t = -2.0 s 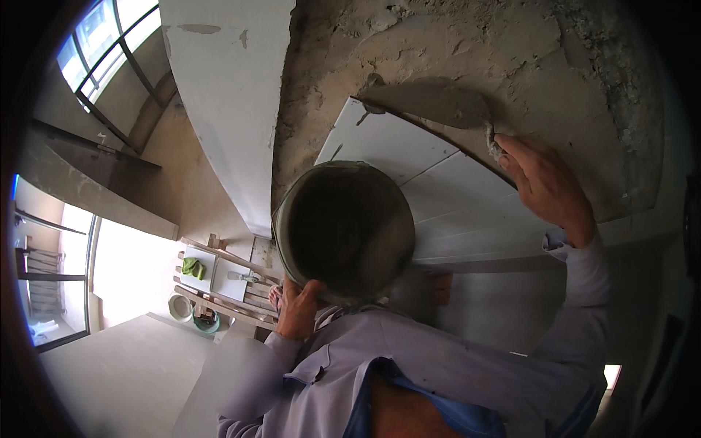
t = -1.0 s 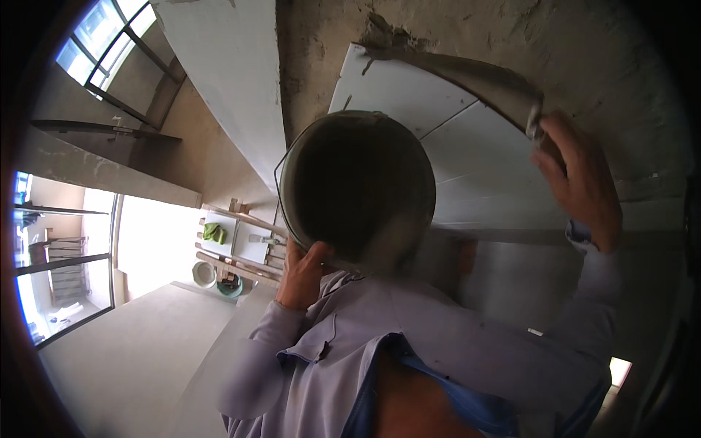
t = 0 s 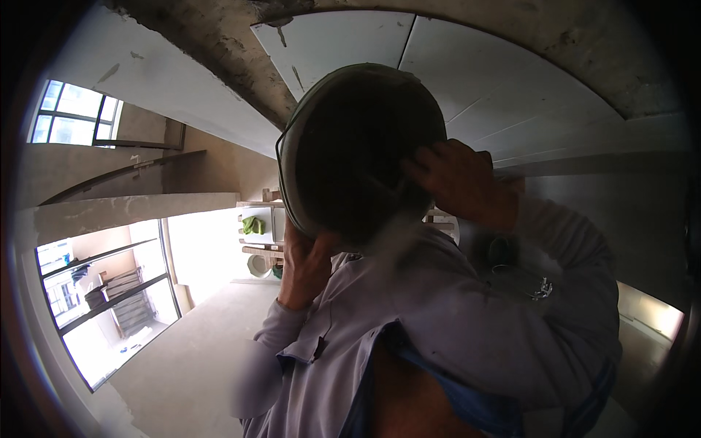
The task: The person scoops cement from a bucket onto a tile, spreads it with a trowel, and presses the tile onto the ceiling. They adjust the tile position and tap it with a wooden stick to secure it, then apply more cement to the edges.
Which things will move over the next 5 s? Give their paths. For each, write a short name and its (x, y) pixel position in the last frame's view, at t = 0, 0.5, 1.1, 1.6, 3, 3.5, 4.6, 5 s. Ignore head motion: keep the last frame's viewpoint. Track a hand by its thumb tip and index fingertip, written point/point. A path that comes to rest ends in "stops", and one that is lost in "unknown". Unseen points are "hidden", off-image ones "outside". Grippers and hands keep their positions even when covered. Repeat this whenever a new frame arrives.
dark round cement bucket: (361, 157) (344, 157) (377, 151) (374, 153) (366, 150) stops
metal trowel with wooden handle: (375, 184) (376, 176) outside outside outside outside outside outside
left hand: (334, 234)/(322, 204) (322, 238)/(322, 223) (355, 222)/(351, 205) (353, 218)/(351, 206) (346, 207)/(339, 189) (346, 211)/(343, 195) (346, 214)/(336, 194) (349, 218)/(344, 203)
right hand: (434, 181)/(410, 163) (440, 198)/(430, 176) (522, 65)/(519, 58) (518, 22)/(522, 16) (524, 18)/(522, 7) outside (504, 8)/(506, 3) (515, 14)/(508, 1)

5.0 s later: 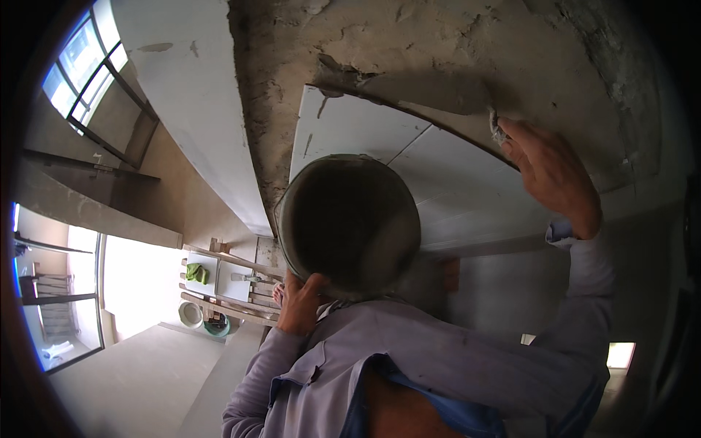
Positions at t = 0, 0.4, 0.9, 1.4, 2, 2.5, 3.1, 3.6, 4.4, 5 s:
dark round cement bucket: (348, 227) (351, 223) (345, 223) (346, 223) (341, 224) (341, 225) (340, 225) (376, 229) (376, 223) (370, 221)
metal trowel with wooden handle: (445, 93) (479, 116) (486, 125) (484, 123) (477, 123) (479, 129) stops
left hand: (326, 283)/(322, 268) (323, 275)/(324, 268) (318, 283)/(319, 277) (327, 293)/(316, 275) (318, 293)/(309, 278) (314, 296)/(309, 280) (315, 293)/(306, 281) (337, 307)/(338, 287) (337, 286)/(332, 274) (323, 276)/(322, 263)
right hand: (507, 142)/(503, 129) (531, 164)/(528, 149) (527, 169)/(528, 155) (525, 163)/(524, 149) (519, 165)/(516, 148) (514, 175)/(514, 162) (514, 177)/(516, 164) (515, 174)/(516, 161) (513, 175)/(518, 169) (512, 176)/(515, 168)

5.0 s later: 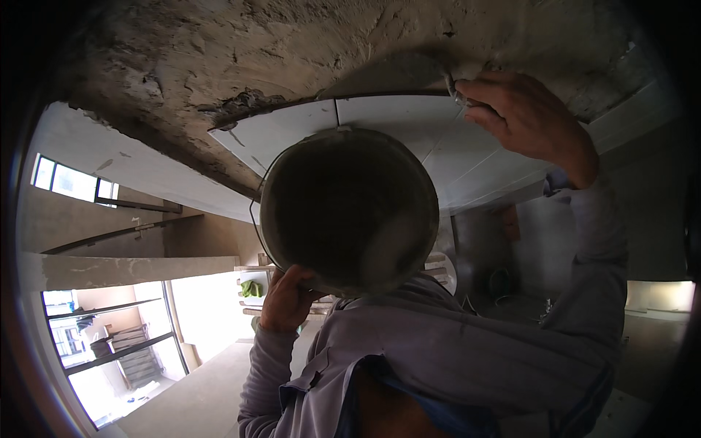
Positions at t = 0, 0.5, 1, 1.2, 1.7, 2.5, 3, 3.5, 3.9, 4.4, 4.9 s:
dark round cement bucket: (348, 211) (348, 210) (346, 226) (350, 225) (347, 225) (356, 213) (356, 214) (367, 213) stops
metal trowel with wooden handle: (401, 72) (416, 32) (371, 200) (349, 214) (373, 225) (368, 234) (424, 137) (433, 78) (439, 67) (436, 59) (432, 71)
left hand: (311, 278)/(311, 265) (317, 281)/(318, 270) (316, 289)/(317, 276) (318, 288)/(311, 264) (323, 290)/(308, 264) (336, 286)/(310, 251) (337, 287)/(341, 271) (349, 292)/(349, 277) (356, 292)/(350, 269) stops
right hand: (470, 113)/(475, 101) (510, 97)/(508, 71) (426, 192)/(410, 178) (395, 210)/(374, 195) (434, 222)/(420, 209) (415, 247)/(403, 231) (486, 188)/(480, 166) (510, 124)/(505, 109) (525, 102)/(518, 79) (525, 99)/(519, 76) (522, 102)/(515, 84)

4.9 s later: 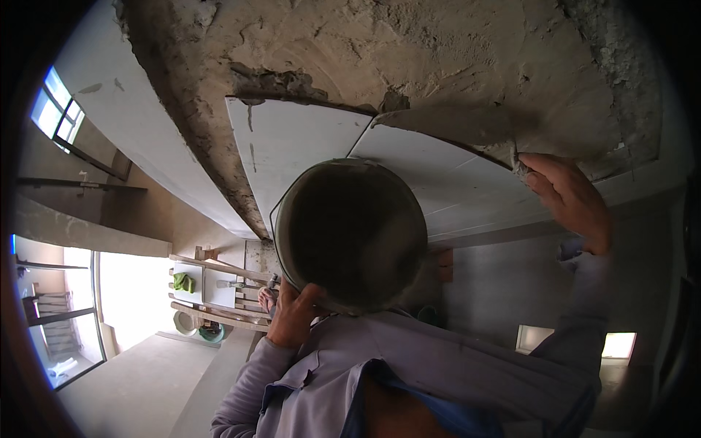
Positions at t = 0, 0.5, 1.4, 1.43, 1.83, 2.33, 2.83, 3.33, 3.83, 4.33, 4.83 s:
dark round cement bucket: (350, 235) (350, 236) (344, 237) (345, 238) (344, 235) (341, 240) (349, 239) (342, 239) (344, 241) (367, 242) (365, 246)
metal trowel with wooden handle: (462, 125) (462, 110) (440, 134) (439, 132) (439, 116) (494, 138) (362, 225) (361, 234) (367, 243) (390, 234) (382, 246)
left hand: (325, 313)/(322, 290) (323, 311)/(322, 292) (319, 310)/(316, 291) (321, 312)/(317, 291) (319, 306)/(318, 286) (309, 315)/(312, 293) (320, 300)/(301, 270) (311, 308)/(289, 275) (315, 315)/(291, 279) (343, 312)/(310, 266) (343, 316)/(314, 276)
right hand: (529, 175)/(524, 158) (524, 164)/(520, 145) (500, 185)/(497, 164) (498, 185)/(496, 164) (501, 168)/(498, 148) (533, 200)/(532, 178) (402, 231)/(390, 210) (398, 238)/(393, 223) (407, 254)/(395, 237) (433, 244)/(430, 230) (411, 271)/(407, 262)

